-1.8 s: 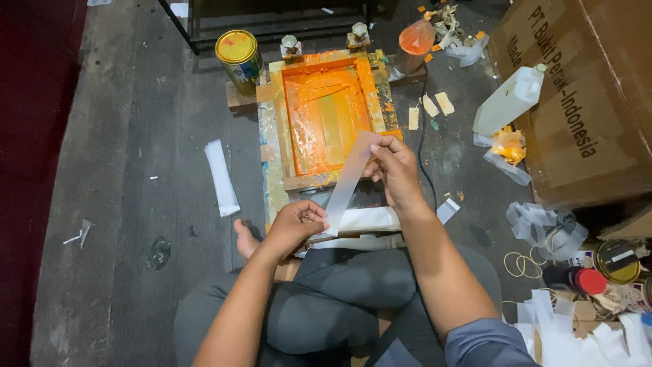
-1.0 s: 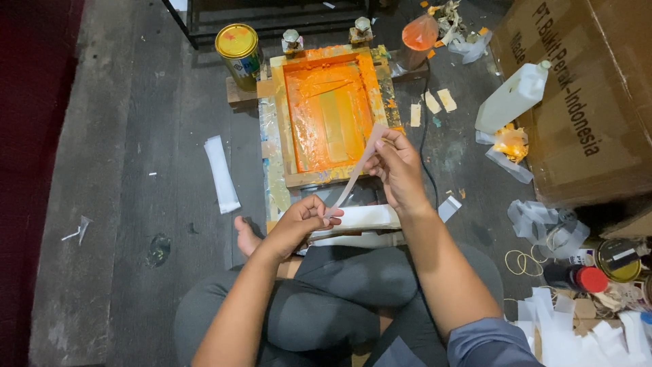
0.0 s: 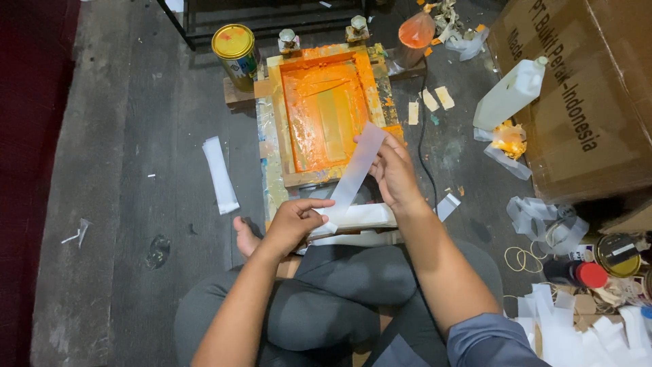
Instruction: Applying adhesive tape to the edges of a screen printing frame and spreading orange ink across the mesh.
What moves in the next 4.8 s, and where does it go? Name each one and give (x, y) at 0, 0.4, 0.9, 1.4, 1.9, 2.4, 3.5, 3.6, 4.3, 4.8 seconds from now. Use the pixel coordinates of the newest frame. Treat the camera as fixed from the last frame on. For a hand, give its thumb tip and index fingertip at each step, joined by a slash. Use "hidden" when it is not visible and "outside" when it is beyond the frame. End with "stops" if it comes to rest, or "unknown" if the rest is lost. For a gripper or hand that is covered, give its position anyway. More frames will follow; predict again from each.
translucent plastic strip: (354, 175) (347, 163) (344, 159) (325, 146) (314, 153) (324, 151) (355, 170) (358, 172) (359, 172) (334, 157)
left hand: (325, 221)/(331, 204) (322, 214)/(324, 196) (321, 213)/(322, 195) (313, 203)/(310, 184) (310, 199)/(304, 179) (315, 204)/(312, 185) (332, 222)/(336, 204) (332, 224)/(337, 206) (331, 222)/(337, 205) (298, 203)/(304, 192)
right hand: (375, 139)/(367, 131) (368, 146)/(363, 137) (360, 150)/(358, 137) (331, 184)/(328, 156) (322, 192)/(318, 165) (333, 180)/(331, 155) (373, 143)/(379, 124) (379, 140)/(385, 121) (386, 132)/(394, 128) (353, 126)/(356, 114)

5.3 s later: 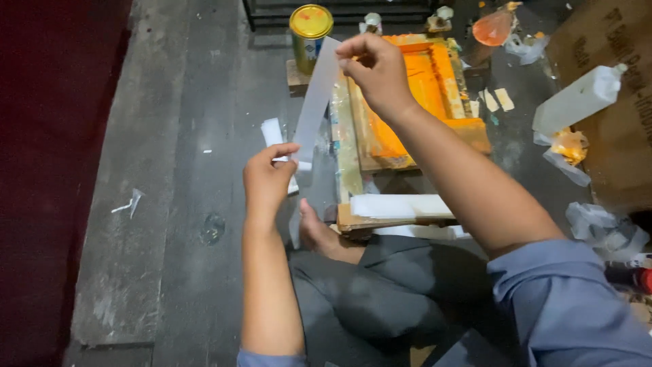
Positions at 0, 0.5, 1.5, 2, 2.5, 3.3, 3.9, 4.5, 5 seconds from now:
translucent plastic strip: (316, 102) (281, 121) (279, 152) (274, 143) (274, 155) stops
translucent plastic strip: hidden hidden hidden hidden hidden hidden hidden (431, 201) (444, 193)
left hand: (292, 164)/(298, 149) (267, 170)/(272, 160) (290, 184)/(283, 182) (287, 172)/(264, 152) (317, 158)/(309, 123) (394, 193)/(401, 155) (407, 206)/(399, 190) (403, 208)/(399, 196) (418, 197)/(409, 196)
right hand: (342, 58)/(339, 56) (284, 83)/(274, 79) (284, 153)/(271, 129) (292, 158)/(273, 121) (414, 171)/(406, 129) (493, 171)/(509, 121) (462, 209)/(458, 194) (464, 207)/(459, 193) (481, 188)/(474, 188)

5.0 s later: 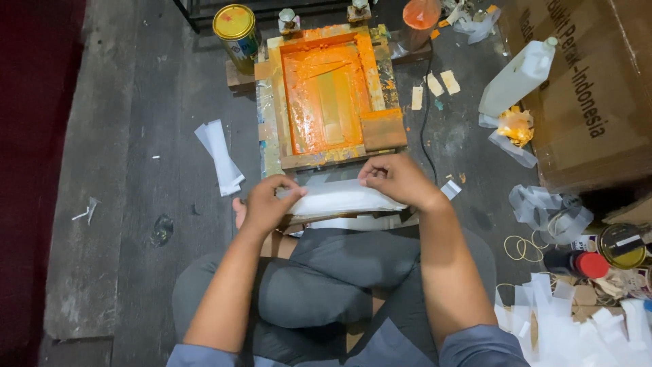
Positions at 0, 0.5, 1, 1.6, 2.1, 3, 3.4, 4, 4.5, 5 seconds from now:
translucent plastic strip: (332, 189) (295, 147) (306, 144) (318, 144) (332, 148) (341, 155) (342, 152) (343, 153) (329, 138) (318, 134)
left hand: (307, 194)/(301, 194) (302, 177)/(298, 156) (302, 179)/(295, 153) (313, 192)/(305, 156) (321, 199)/(316, 162) (327, 204)/(329, 184) (326, 200)/(324, 193) (326, 199)/(324, 189) (317, 190)/(312, 181) (316, 186)/(309, 184)
right hand: (367, 182)/(361, 182) (331, 175)/(330, 165) (322, 193)/(322, 179) (324, 189)/(323, 167) (338, 163)/(340, 146) (362, 110)/(365, 104) (366, 107)/(369, 102) (352, 114)/(353, 109) (317, 142)/(322, 131) (314, 151)/(316, 135)

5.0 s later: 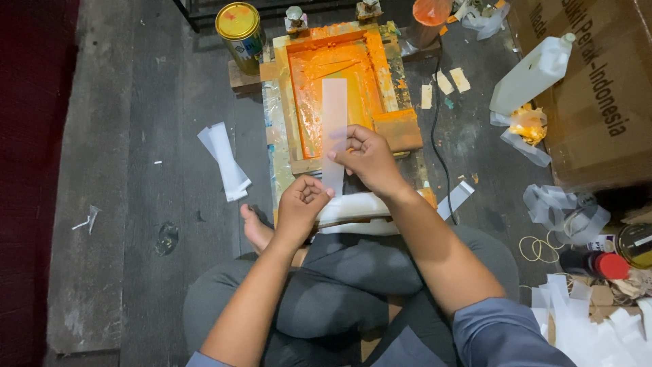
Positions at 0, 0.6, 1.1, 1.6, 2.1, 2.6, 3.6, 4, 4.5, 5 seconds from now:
translucent plastic strip: (334, 138) (347, 149) (347, 144) (333, 137) (333, 144) (345, 143) (366, 155) (365, 155) (363, 154) (350, 154)
left hand: (332, 192)/(324, 189) (346, 206)/(336, 202) (329, 201)/(336, 190) (325, 195)/(328, 172) (327, 198)/(327, 172) (333, 203)/(335, 177) (343, 214)/(349, 189) (338, 206)/(345, 189) (332, 200)/(336, 189) (311, 185)/(300, 171)
right hand: (331, 156)/(333, 139) (343, 138)/(347, 116) (361, 130)/(360, 111) (348, 162)/(340, 140) (348, 176)/(339, 160) (356, 160)/(351, 146) (387, 116)/(389, 111) (392, 114)/(391, 109) (396, 113)/(397, 108) (398, 124)/(398, 118)

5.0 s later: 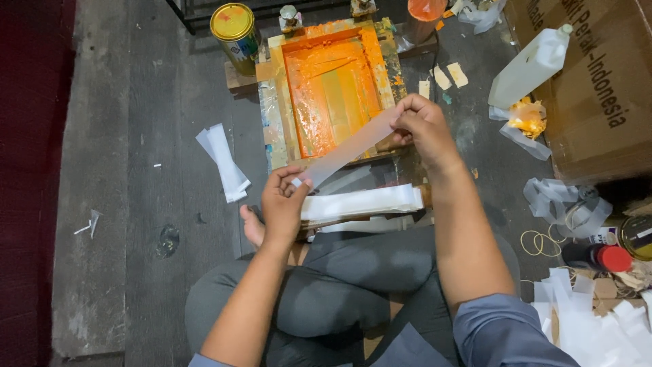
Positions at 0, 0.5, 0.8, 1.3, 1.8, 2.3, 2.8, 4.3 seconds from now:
translucent plastic strip: (346, 152) (338, 159) (339, 160) (340, 162) (345, 156) (348, 161) (357, 173) (330, 182)
wooden screen printing frame with orange ink: (330, 96) (330, 96) (330, 96) (330, 96) (330, 96) (330, 96) (330, 96) (324, 62)
wooden squeegee: (387, 140) (387, 140) (387, 140) (387, 140) (387, 140) (387, 140) (387, 140) (396, 49)
left hand: (308, 184)/(297, 170) (295, 176)/(281, 161) (292, 178)/(282, 164) (292, 177)/(284, 166) (306, 182)/(299, 168) (321, 195)/(318, 185) (326, 206)/(324, 196) (298, 211)/(292, 203)
right hand: (394, 120)/(394, 115) (396, 145)/(387, 137) (396, 149)/(387, 144) (394, 150)/(386, 145) (394, 131)/(389, 119) (391, 149)/(377, 109) (377, 159)/(364, 109) (380, 89)/(384, 62)

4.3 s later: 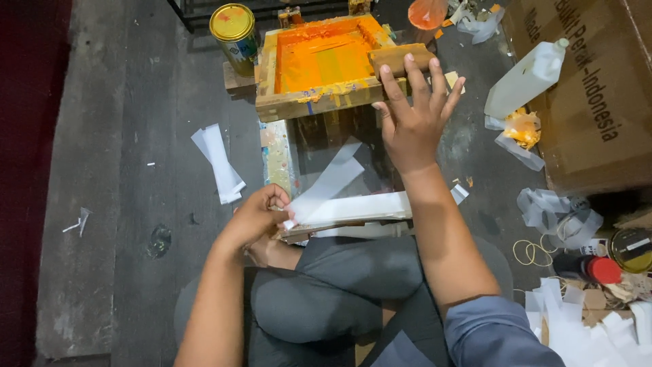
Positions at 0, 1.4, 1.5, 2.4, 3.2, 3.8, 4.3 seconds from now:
translucent plastic strip: (326, 187) (343, 137) (343, 137) (343, 144) hidden hidden hidden
wooden screen printing frame with orange ink: (324, 66) (326, 64) (327, 64) (327, 70) (329, 95) (328, 101) (329, 101)
wooden squeegee: (399, 60) (400, 62) (401, 63) (396, 75) (381, 129) (379, 137) (364, 96)
left hand: (293, 215)/(287, 206) (350, 181)/(345, 162) (350, 182)/(345, 162) (285, 136)/(260, 120) (297, 176)/(280, 158) (303, 172)/(278, 139) (297, 166)/(274, 138)
right hand: (379, 95)/(384, 69) (376, 104)/(382, 76) (376, 105)/(382, 75) (377, 121)/(388, 82) (378, 165)/(369, 117) (370, 168)/(368, 123) (382, 112)/(363, 88)

